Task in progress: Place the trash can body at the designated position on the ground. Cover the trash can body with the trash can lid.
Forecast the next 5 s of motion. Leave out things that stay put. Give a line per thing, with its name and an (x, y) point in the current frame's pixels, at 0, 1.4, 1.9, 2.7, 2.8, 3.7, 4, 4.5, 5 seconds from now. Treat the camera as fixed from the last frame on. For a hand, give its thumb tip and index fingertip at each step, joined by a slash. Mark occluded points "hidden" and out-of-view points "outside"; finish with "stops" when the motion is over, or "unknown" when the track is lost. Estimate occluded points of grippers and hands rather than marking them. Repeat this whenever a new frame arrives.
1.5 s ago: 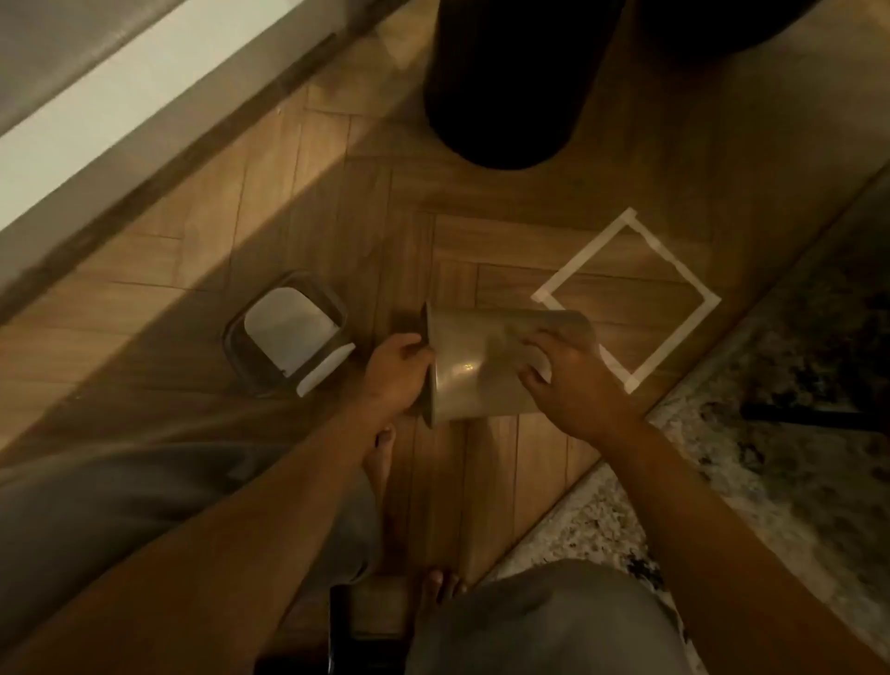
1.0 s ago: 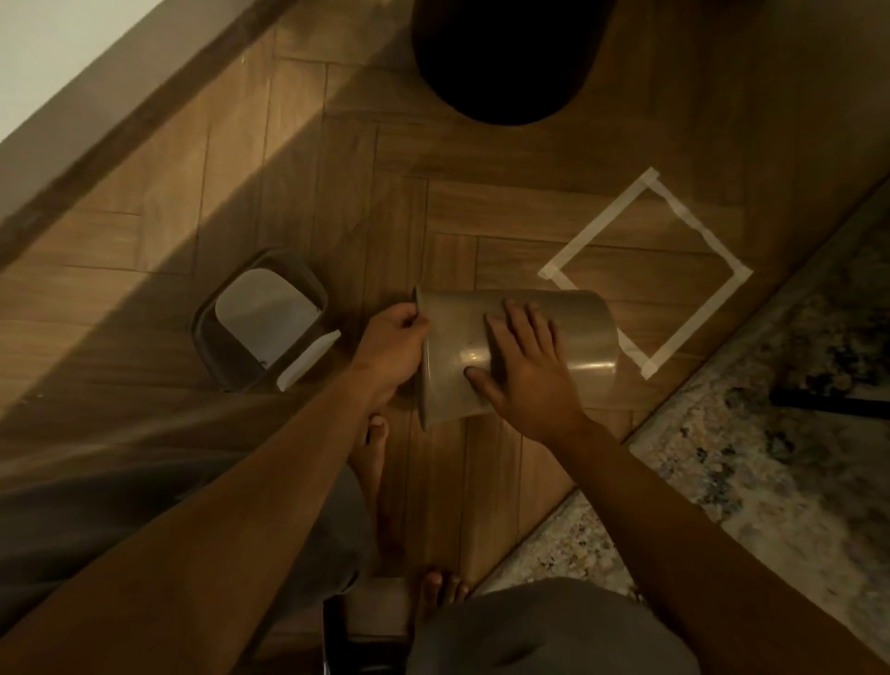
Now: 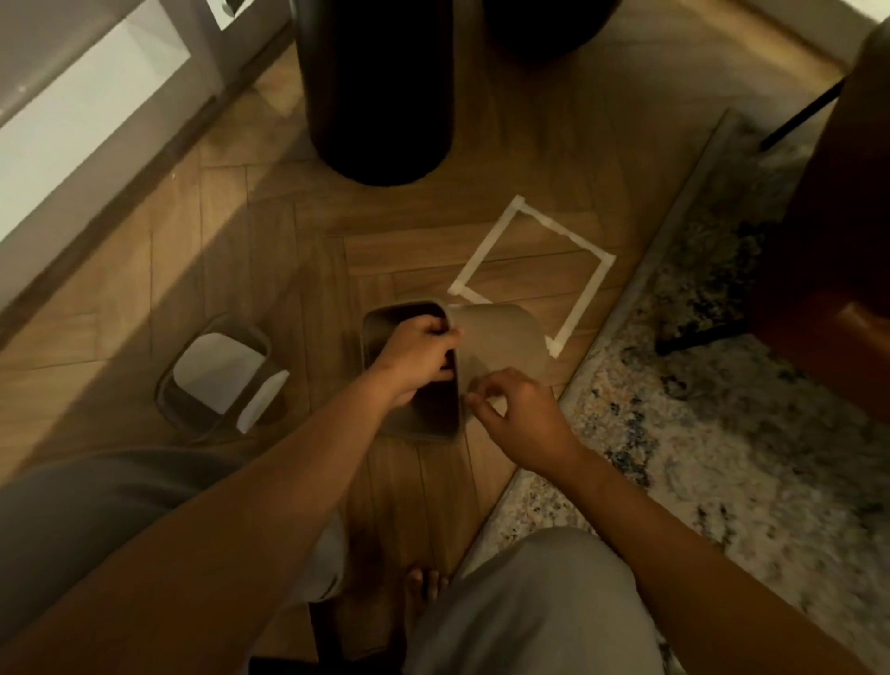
beige plastic trash can body: (459, 366) (446, 349) (454, 337) (491, 405) (492, 405) (482, 435) (476, 462) stops
left hand: (460, 331)/(463, 331) (387, 353)/(391, 349) (394, 323)/(386, 285) (455, 398)/(442, 346) (457, 397)/(444, 348) (330, 359)/(320, 334) (232, 380)/(221, 369) (236, 414)/(230, 401) (237, 408)/(228, 393)
right hand: (470, 395)/(476, 398) (493, 370)/(497, 355) (520, 381)/(526, 368) (542, 490)/(545, 474) (543, 492)/(544, 471) (446, 362)/(439, 355) (314, 341)/(313, 335) (263, 378)/(269, 363) (281, 390)/(286, 381)

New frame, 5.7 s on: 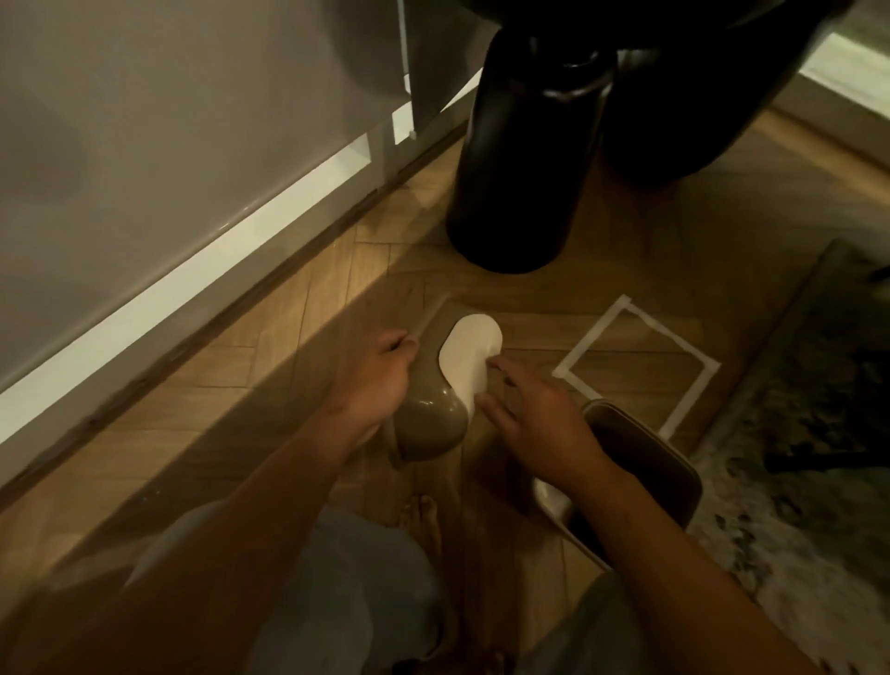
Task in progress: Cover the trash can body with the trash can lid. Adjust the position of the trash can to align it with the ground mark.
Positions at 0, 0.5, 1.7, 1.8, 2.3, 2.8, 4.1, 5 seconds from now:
beige plastic trash can body: (623, 480) (623, 480) (623, 480) (623, 480) (623, 480) (623, 480) (623, 480) (581, 545)
beige trash can lid with white swing flap: (445, 376) (601, 421) (714, 479) (701, 467) (634, 466) (626, 479) (636, 494) (630, 484)
left hand: (406, 333)/(414, 327) (563, 342)/(576, 339) (727, 464)/(667, 404) (700, 447)/(643, 403) (605, 445)/(573, 421) (592, 453)/(563, 439) (573, 542)/(633, 425) (567, 528)/(582, 417)
right hand: (480, 394)/(487, 358) (654, 446)/(719, 369) (853, 487)/(787, 476) (818, 479)/(777, 469) (724, 468)/(717, 460) (714, 482)/(709, 471) (632, 603)/(730, 502) (623, 581)/(731, 510)

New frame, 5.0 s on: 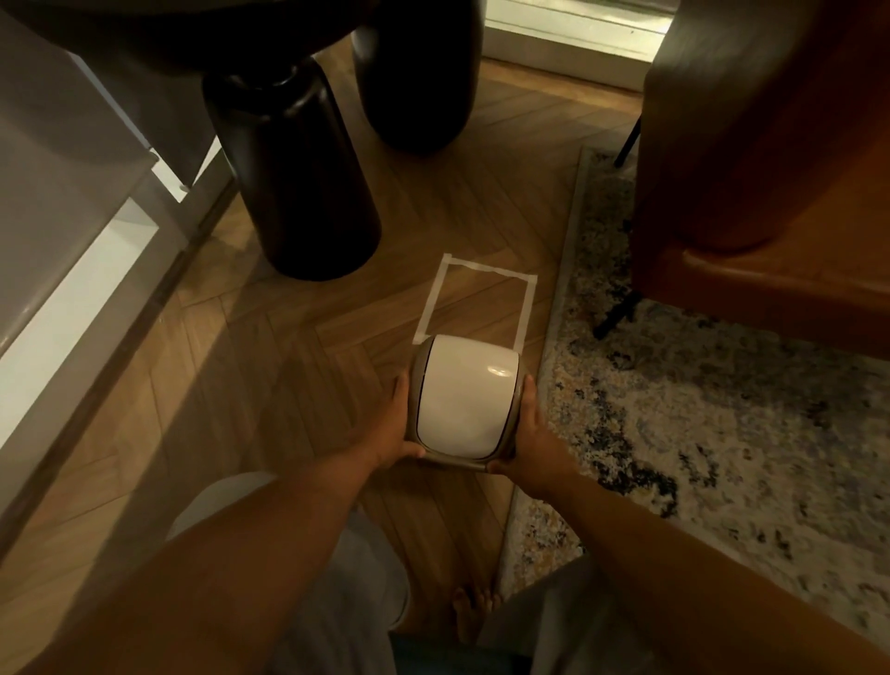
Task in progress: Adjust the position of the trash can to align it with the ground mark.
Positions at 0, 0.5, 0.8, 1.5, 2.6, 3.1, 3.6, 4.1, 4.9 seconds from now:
beige plastic trash can body: (459, 463) hidden hidden hidden hidden hidden hidden (433, 259) (435, 247)
beige trash can lid with white swing flap: (467, 397) (461, 388) (455, 378) (454, 366) (452, 344) (438, 325) (432, 279) (435, 224) (438, 206)
left hand: (430, 455)/(406, 363) (432, 450)/(403, 376) (439, 437)/(401, 369) (439, 428)/(400, 355) (439, 406)/(399, 345) (428, 385)/(391, 327) (423, 333)/(388, 281) (428, 273)/(394, 221) (431, 241)/(400, 198)
right hand: (483, 470)/(530, 377) (474, 453)/(518, 377) (462, 442)/(506, 372) (465, 424)/(498, 360) (466, 399)/(499, 326) (450, 378)/(482, 318) (444, 332)/(479, 271) (446, 273)/(479, 218) (459, 261)/(477, 202)

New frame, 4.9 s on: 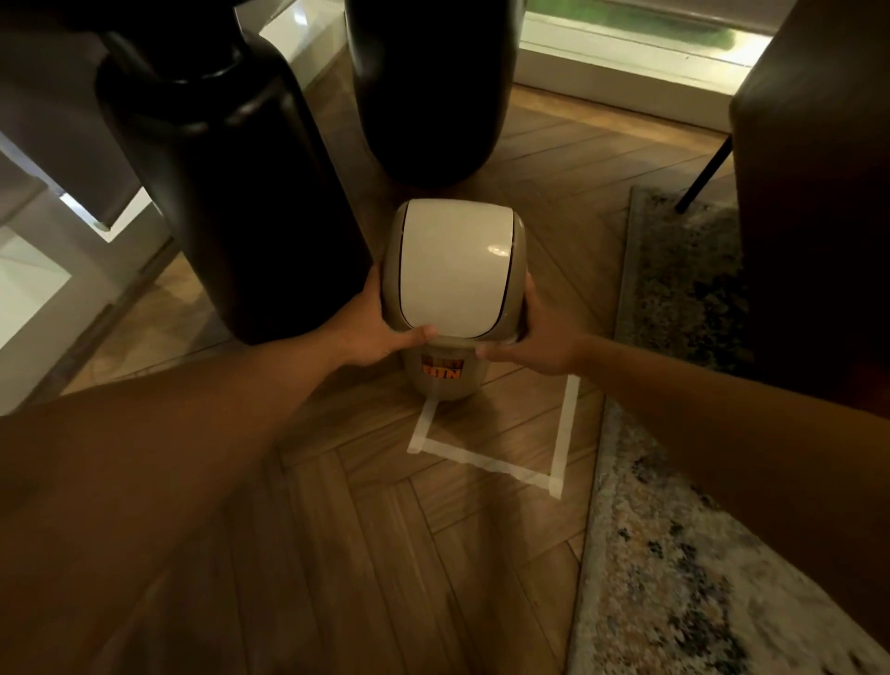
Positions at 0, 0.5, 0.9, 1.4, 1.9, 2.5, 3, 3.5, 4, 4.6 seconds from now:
beige plastic trash can body: (446, 367) (447, 364) (452, 368) (503, 388) (519, 401) (519, 402) (514, 403) (514, 406) (522, 404) (521, 403)
beige trash can lid with white swing flap: (453, 270) (455, 267) (462, 272) (525, 290) (543, 303) (546, 301) (542, 304) (545, 309) (551, 306) (551, 306)
left hand: (440, 328)/(397, 255) (400, 263)/(393, 242) (405, 276)/(399, 258) (473, 292)/(465, 275) (494, 303)/(480, 287) (493, 308)/(481, 281) (449, 335)/(447, 302) (453, 342)/(452, 305) (491, 345)/(462, 274) (486, 371)/(486, 282)
right hand: (484, 356)/(513, 265) (500, 274)/(509, 242) (507, 297)/(522, 267) (577, 317)/(583, 291) (592, 338)/(607, 308) (583, 341)/(603, 310) (604, 372)/(610, 343) (608, 377)/(614, 349) (576, 378)/(636, 315) (569, 398)/(613, 321)

